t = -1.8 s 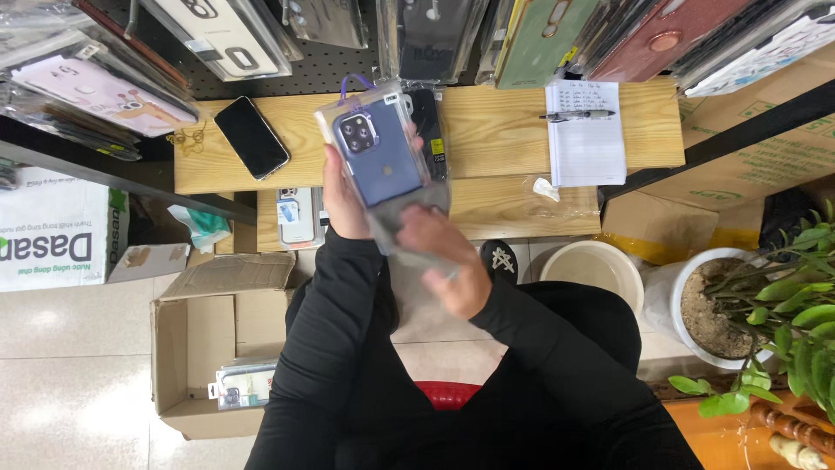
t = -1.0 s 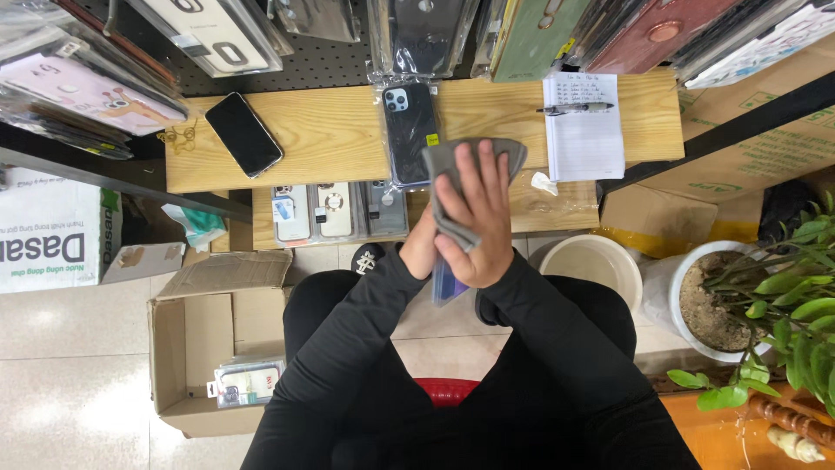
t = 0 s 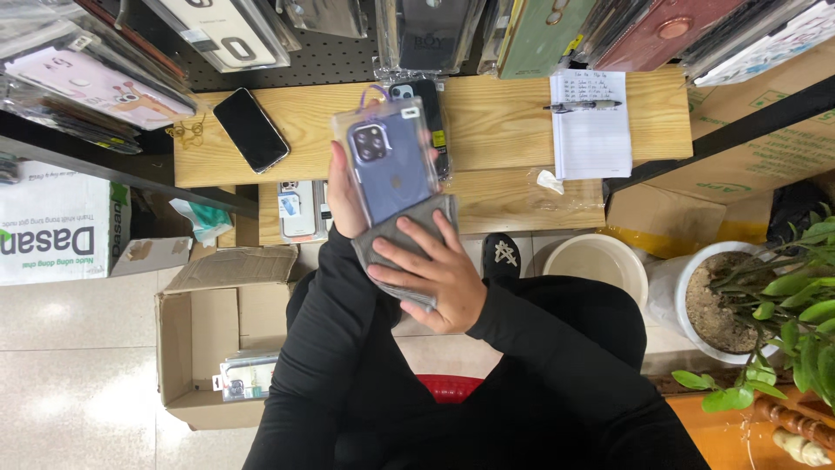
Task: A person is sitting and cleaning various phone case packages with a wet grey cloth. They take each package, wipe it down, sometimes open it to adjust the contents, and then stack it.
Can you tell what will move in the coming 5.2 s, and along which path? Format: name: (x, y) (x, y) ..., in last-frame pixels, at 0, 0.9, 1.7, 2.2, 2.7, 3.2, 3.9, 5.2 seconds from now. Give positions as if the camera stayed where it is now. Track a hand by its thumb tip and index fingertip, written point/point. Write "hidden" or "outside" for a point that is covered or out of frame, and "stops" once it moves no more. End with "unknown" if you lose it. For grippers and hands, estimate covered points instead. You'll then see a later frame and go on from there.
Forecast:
blue phone case in clear package with purple loop: (390, 172) (454, 239) (381, 167) (431, 187) (457, 214) (446, 208) (361, 162) (378, 181)
grey cloth: (407, 248) (473, 175) (404, 249) (439, 206) (521, 152) (469, 192) (430, 224) (428, 224)
left hand: (325, 153)/(402, 122) (432, 182)/(481, 193) (319, 142)/(391, 113) (383, 162)/(437, 151) (420, 173)/(483, 173) (408, 172)/(445, 167) (302, 152)/(374, 113) (330, 179)/(376, 159)
right hand: (401, 312)/(368, 278) (455, 229)/(441, 177) (391, 317)/(362, 281) (413, 260)/(393, 219) (514, 180)/(504, 135) (419, 260)/(407, 204) (419, 260)/(416, 224) (413, 288)/(408, 235)

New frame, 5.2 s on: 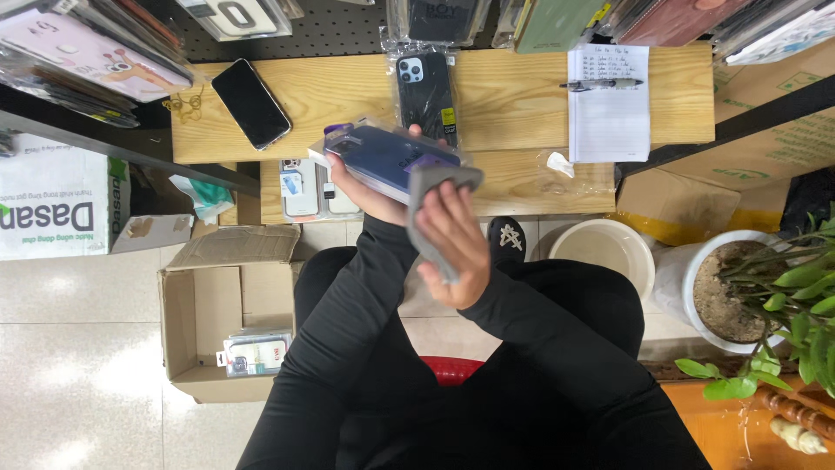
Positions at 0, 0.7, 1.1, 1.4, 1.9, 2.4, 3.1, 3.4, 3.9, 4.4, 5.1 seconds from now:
blue phone case in clear package with purple loop: (385, 162) (396, 154) (414, 157) (451, 164) (444, 164) (388, 138) (392, 149) (393, 154) (397, 129) (474, 187) (390, 129)
grey cloth: (437, 209) (497, 168) (490, 199) (516, 192) (511, 197) (503, 174) (472, 158) (487, 145) (509, 154) (536, 130) (464, 211)
left hand: (334, 158)/(383, 138) (330, 138)/(386, 126) (355, 138)/(417, 127) (385, 153)/(430, 164) (388, 141)/(436, 138) (327, 125)/(378, 107) (371, 148)/(400, 132) (358, 153)/(393, 132) (363, 129)/(379, 102) (436, 158)/(439, 110) (349, 113)/(345, 83)
right hand: (419, 275)/(416, 220) (525, 181)/(507, 171) (461, 188)/(483, 152) (493, 173)/(502, 150) (477, 187)/(485, 168) (533, 148)/(521, 152) (452, 237)/(453, 187) (478, 198)/(482, 152) (551, 146)/(527, 129) (533, 164)/(542, 108) (472, 242)/(445, 204)

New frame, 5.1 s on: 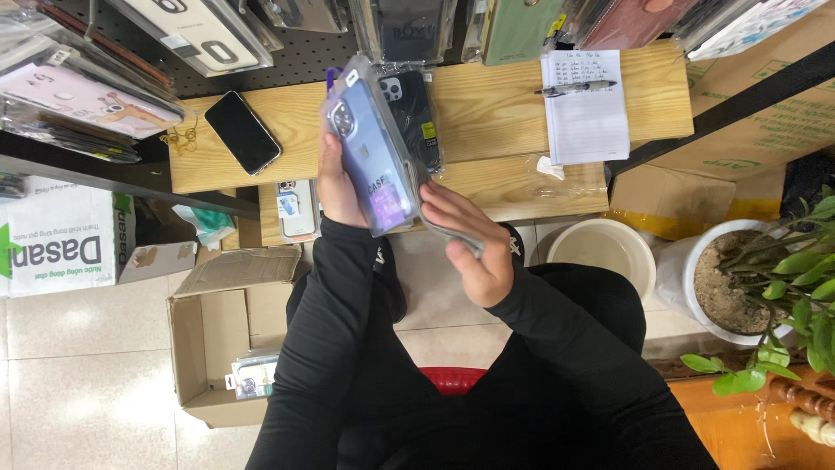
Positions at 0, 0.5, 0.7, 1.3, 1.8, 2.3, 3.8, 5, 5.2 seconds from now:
blue phone case in clear package with purple loop: (372, 146) (452, 203) (447, 204) (365, 143) (385, 157) (459, 195) (440, 173) stops
grey cloth: (441, 219) (506, 151) (494, 157) (448, 233) (484, 198) (511, 166) (505, 201) (509, 172) (502, 174)
left hand: (330, 135)/(326, 106) (424, 169)/(427, 127) (422, 167)/(426, 128) (319, 142)/(340, 126) (361, 181)/(383, 115) (465, 251)/(469, 169) (466, 219)/(450, 156) (456, 212)/(464, 167) (457, 214)/(465, 167)
right hand: (450, 249)/(423, 214) (517, 206)/(515, 125) (493, 210)/(493, 144) (472, 247)/(434, 212) (514, 149)/(494, 156) (547, 195)/(511, 138) (549, 176)/(492, 171) (516, 180)/(496, 161) (500, 184)/(487, 168)

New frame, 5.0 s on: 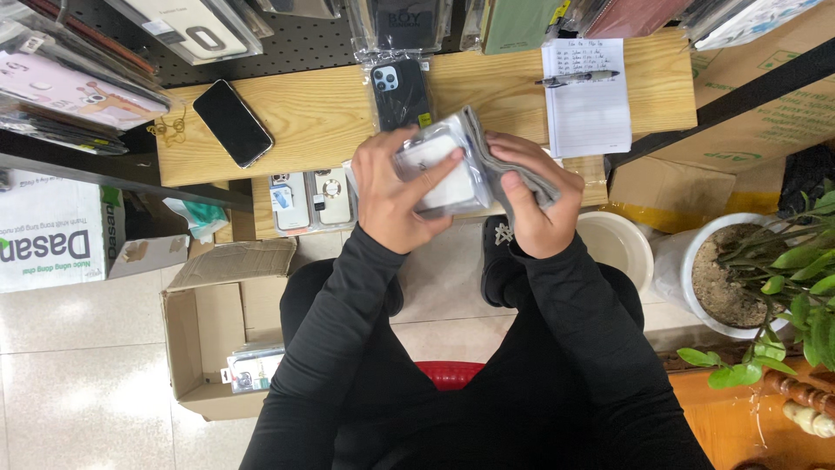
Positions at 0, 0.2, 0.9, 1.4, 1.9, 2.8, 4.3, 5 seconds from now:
blue phone case in clear package with purple loop: (431, 167) (431, 169) (427, 166) (439, 175) (438, 178) (444, 184) (406, 146) (406, 164)
grey cloth: (506, 167) (499, 169) (497, 170) (509, 170) (509, 203) (507, 196) (485, 172) (417, 208)
left hand: (452, 207)/(460, 161) (453, 210)/(461, 161) (459, 203)/(449, 151) (465, 213)/(453, 165) (470, 224)/(454, 168) (467, 232)/(461, 172) (442, 182)/(391, 119) (400, 161)/(379, 125)
right hand: (514, 176)/(494, 156) (497, 180)/(483, 163) (498, 182)/(485, 160) (526, 159)/(505, 150) (524, 177)/(480, 174) (494, 200)/(468, 166) (497, 197)/(492, 177) (414, 235)/(401, 202)

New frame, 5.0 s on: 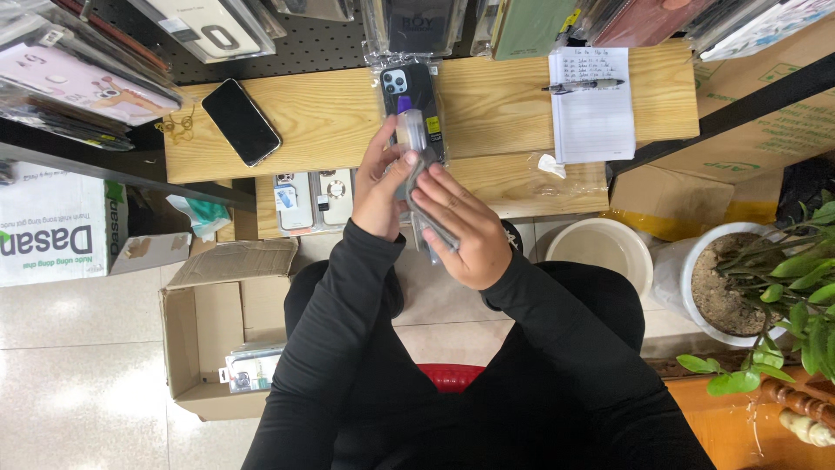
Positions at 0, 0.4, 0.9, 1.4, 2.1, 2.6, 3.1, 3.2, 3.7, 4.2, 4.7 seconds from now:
blue phone case in clear package with purple loop: (415, 163) (366, 158) (444, 198) (437, 191) (397, 134) (375, 120) (390, 123) (381, 129) (374, 140) (362, 134) (414, 150)
grey cloth: (428, 206) (411, 247) (462, 148) (465, 152) (457, 207) (453, 239) (448, 249) (445, 253) (448, 257) (498, 177) (434, 215)
left hand: (410, 161)/(389, 125) (345, 126)/(339, 111) (466, 175)/(426, 128) (405, 152)/(403, 136) (377, 130)/(391, 120) (359, 127)/(364, 112) (373, 160)/(366, 110) (352, 173)/(398, 110) (386, 205)/(376, 133) (321, 146)/(378, 111) (376, 143)/(434, 142)
right hand: (424, 233)/(412, 200) (414, 281)/(393, 257) (473, 186)/(457, 150) (476, 207)/(467, 158) (481, 219)/(454, 188) (449, 195)/(440, 194) (431, 191)/(441, 209) (423, 198)/(432, 213) (426, 203)/(425, 208) (534, 168)/(509, 189) (401, 275)/(390, 213)

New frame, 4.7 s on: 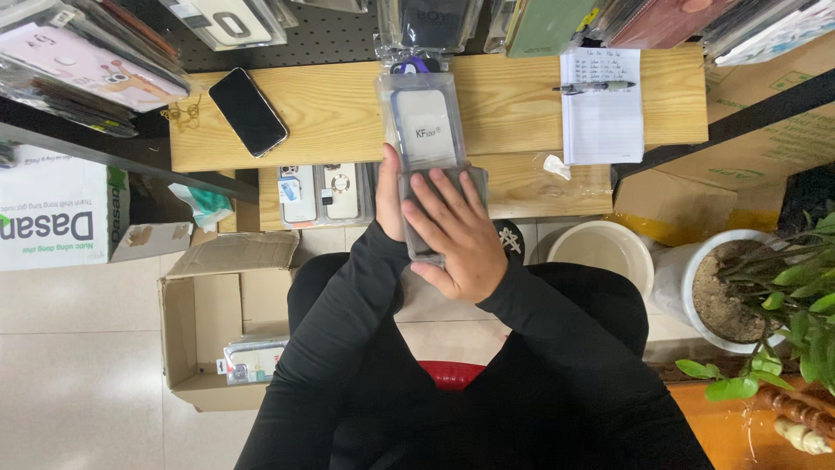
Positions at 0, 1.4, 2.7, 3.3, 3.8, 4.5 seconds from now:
blue phone case in clear package with purple loop: (425, 146) (464, 219) (452, 230) (403, 157) (369, 151) (468, 194)
grey cloth: (444, 213) (486, 150) (465, 162) (408, 235) (459, 228) (493, 159)
left hand: (388, 139)/(446, 139) (439, 184)/(469, 165) (427, 176)/(445, 152) (348, 116)/(401, 88) (306, 115)/(387, 97) (476, 246)/(471, 168)
right hand: (408, 272)/(400, 209) (444, 226)/(448, 161) (419, 235)/(430, 157) (399, 297)/(368, 259) (472, 223)/(447, 204) (492, 199)/(497, 130)

